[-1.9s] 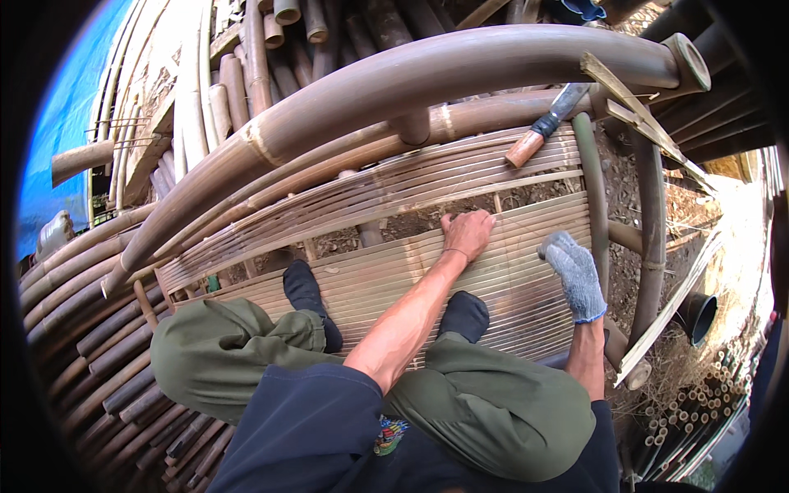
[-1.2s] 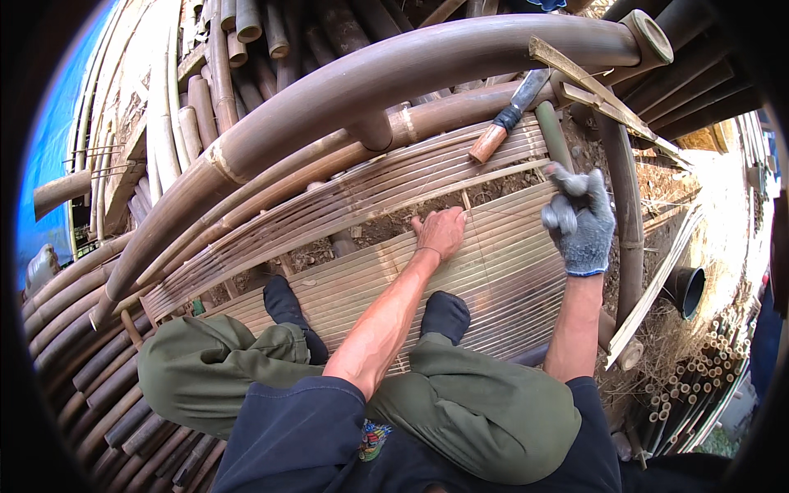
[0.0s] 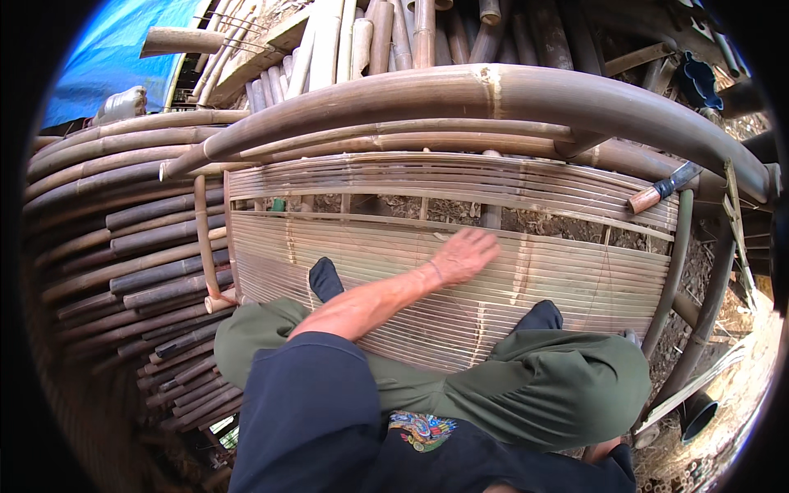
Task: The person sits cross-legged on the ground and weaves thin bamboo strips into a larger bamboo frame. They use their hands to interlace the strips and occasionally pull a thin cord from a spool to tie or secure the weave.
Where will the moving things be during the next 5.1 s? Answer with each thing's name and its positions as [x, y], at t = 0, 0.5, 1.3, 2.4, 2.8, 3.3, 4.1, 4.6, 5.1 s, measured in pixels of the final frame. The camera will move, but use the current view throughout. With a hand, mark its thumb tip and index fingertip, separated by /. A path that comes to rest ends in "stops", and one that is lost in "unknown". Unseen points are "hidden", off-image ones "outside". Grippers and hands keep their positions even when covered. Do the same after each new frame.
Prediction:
thin brown weaving cord: hidden [485, 268] [485, 268] [479, 218] [454, 226] [441, 225] [436, 245] [435, 251] [439, 218]
left hand: [486, 256]/[498, 244] [447, 247]/[450, 242] [334, 87]/[337, 93] [412, 216]/[414, 213] [433, 223]/[428, 225] [422, 220]/[423, 218] [425, 229]/[425, 232] [425, 227]/[428, 217] [422, 228]/[423, 231]
right hand: [610, 331]/[615, 326] [573, 417]/[578, 417] [528, 340]/[556, 315] [496, 223]/[502, 228] [447, 222]/[451, 225] [424, 225]/[429, 219] [438, 248]/[455, 241] [431, 262]/[438, 273] [449, 221]/[457, 226]

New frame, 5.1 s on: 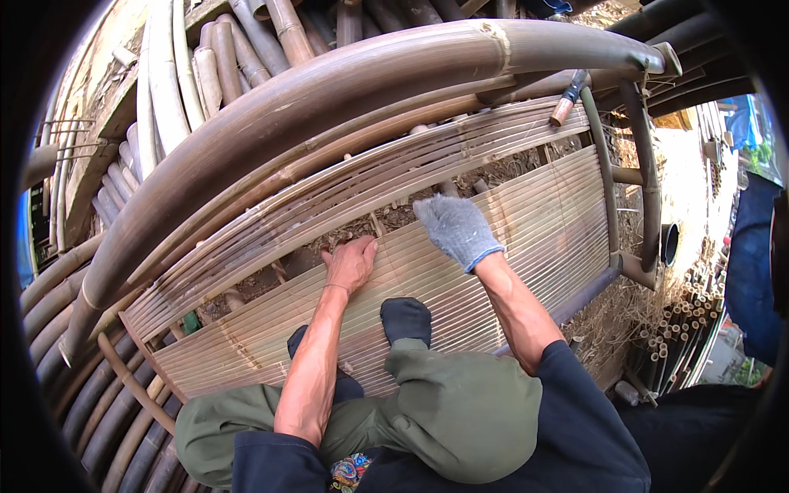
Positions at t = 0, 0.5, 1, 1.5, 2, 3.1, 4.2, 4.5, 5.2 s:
thin brown weaving cord: [401, 222] [402, 262] stops
left hand: [374, 245]/[373, 247] [376, 245]/[375, 240] [312, 288]/[318, 272] [260, 294]/[257, 294] [90, 356]/[98, 368] [202, 350]/[192, 341] [245, 444]/[248, 440] [246, 443]/[248, 440] [255, 348]/[261, 321]
right hand: [423, 217]/[428, 218] [424, 289]/[418, 278] [547, 214]/[544, 219] [373, 286]/[366, 261] [333, 290]/[338, 277] [325, 279]/[330, 277] [329, 273]/[340, 275] [325, 280]/[336, 279] [373, 375]/[376, 365]

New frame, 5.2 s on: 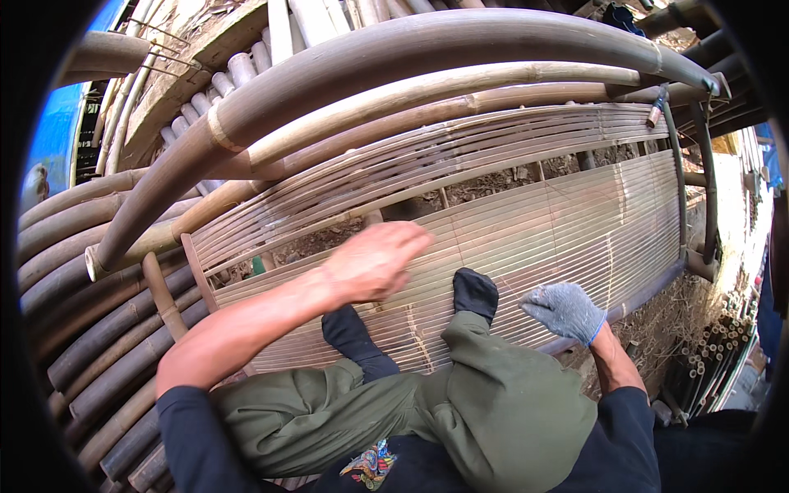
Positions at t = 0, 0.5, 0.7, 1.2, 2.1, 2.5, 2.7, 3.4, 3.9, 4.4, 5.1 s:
thin brown weaving cord: [475, 271] [516, 196] [456, 192] [433, 199] [452, 229] [460, 232] [466, 184] [467, 242] [457, 240] stops
left hand: [404, 272]/[430, 235] [428, 212]/[430, 206] [427, 207]/[423, 211] [438, 211]/[433, 214] [438, 218]/[431, 226] [444, 219]/[440, 219] [443, 217]/[440, 225] [441, 215]/[439, 222] [293, 284]/[283, 293] [289, 291]/[283, 293] [319, 286]/[329, 288]
right hand: [529, 312]/[528, 304] [596, 189]/[598, 188] [486, 188]/[490, 190] [456, 209]/[456, 195] [474, 237]/[484, 225] [476, 233]/[483, 241] [505, 164]/[491, 181] [495, 278]/[496, 275] [626, 202]/[621, 214] [485, 237]/[477, 219] [432, 287]/[445, 275]

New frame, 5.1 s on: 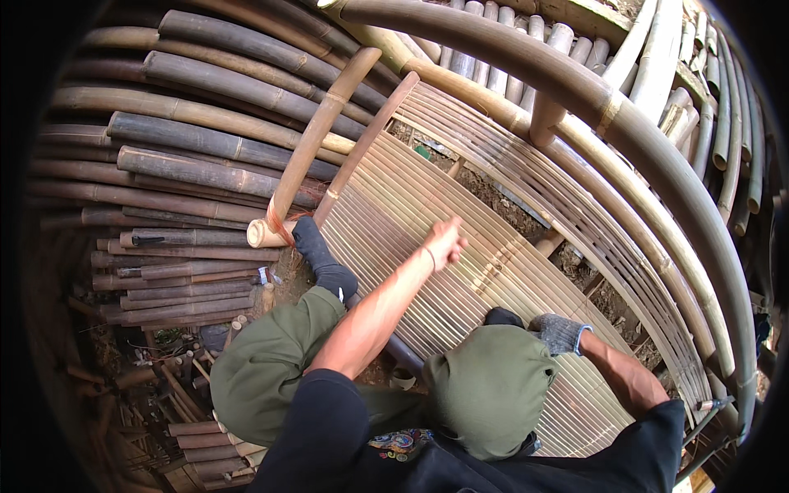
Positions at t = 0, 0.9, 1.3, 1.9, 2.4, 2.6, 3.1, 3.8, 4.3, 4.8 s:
thin brown weaving cord: hidden [469, 252] [519, 278] [492, 311] [515, 233] [468, 175] [467, 176] [449, 209] [455, 245] [443, 153]
left hand: [462, 228]/[462, 236] [420, 202]/[440, 189] [439, 196]/[456, 195] [447, 226]/[435, 213] [452, 167]/[455, 169] [445, 173]/[445, 176] [457, 179]/[452, 179] [450, 185]/[456, 162] [422, 276]/[416, 260] [446, 174]/[447, 175]
right hand: [521, 323]/[532, 325] [519, 330]/[519, 336] [621, 392]/[610, 412] [551, 450]/[545, 470] [594, 345]/[596, 353] [529, 227]/[536, 238] [462, 189]/[470, 192] [449, 246]/[458, 252] [494, 205]/[498, 226] [505, 139]/[478, 162]

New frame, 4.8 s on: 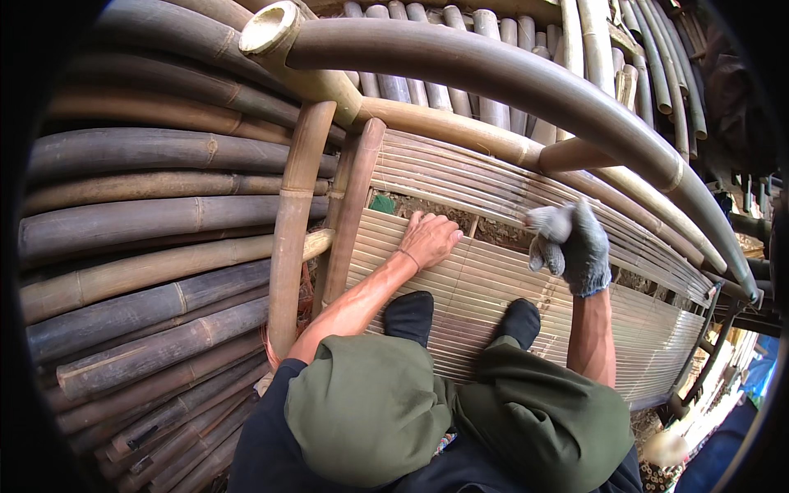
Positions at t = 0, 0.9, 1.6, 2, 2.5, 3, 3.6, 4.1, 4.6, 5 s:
thin orange binding strand: hidden hidden hidden hidden [185, 353] [207, 265] [303, 93] [431, 133] [489, 153] [540, 325]
left hand: [458, 232]/[454, 230] [427, 263]/[424, 249] [255, 325]/[269, 331] [269, 304]/[276, 309] [142, 319]/[160, 319] unknown
right hand: [572, 207]/[548, 237] [566, 259]/[554, 266] [272, 111]/[283, 106] [499, 191]/[496, 177] [390, 289]/[344, 124] [227, 168]/[232, 142] [337, 32]/[345, 35] [637, 182]/[627, 195] [580, 327]/[574, 295] [558, 312]/[549, 307]

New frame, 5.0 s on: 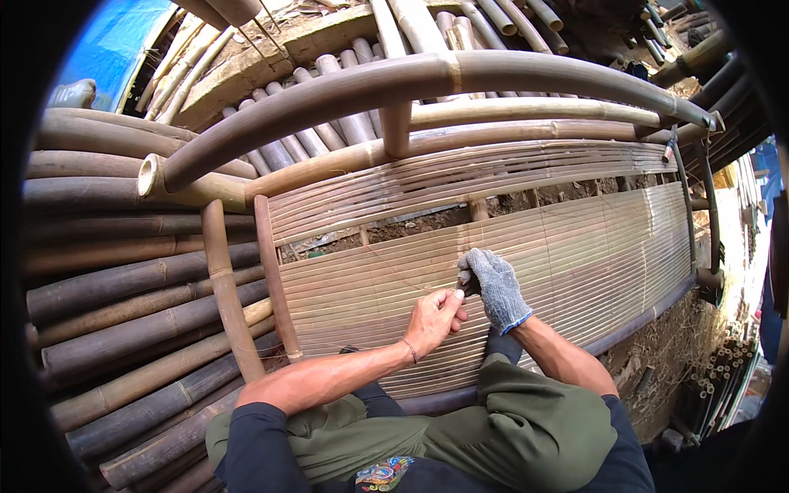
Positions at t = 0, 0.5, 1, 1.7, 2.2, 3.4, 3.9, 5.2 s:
thin orange binding strand: [461, 286] [475, 295] [500, 301] [499, 308] [498, 310] [431, 225] [581, 216] [479, 307]
left hand: [455, 289]/[460, 296] [455, 224]/[464, 225] [488, 272]/[492, 272] [506, 282]/[507, 281] [495, 276]/[498, 280] [384, 232]/[390, 237] [460, 232]/[451, 243] [430, 334]/[422, 343]
right hand: [467, 265]/[459, 265] [516, 347]/[508, 360] [517, 319]/[513, 336] [497, 317]/[495, 340] [504, 332]/[497, 344] [480, 225]/[480, 231] [707, 199]/[692, 149] [524, 285]/[530, 300]

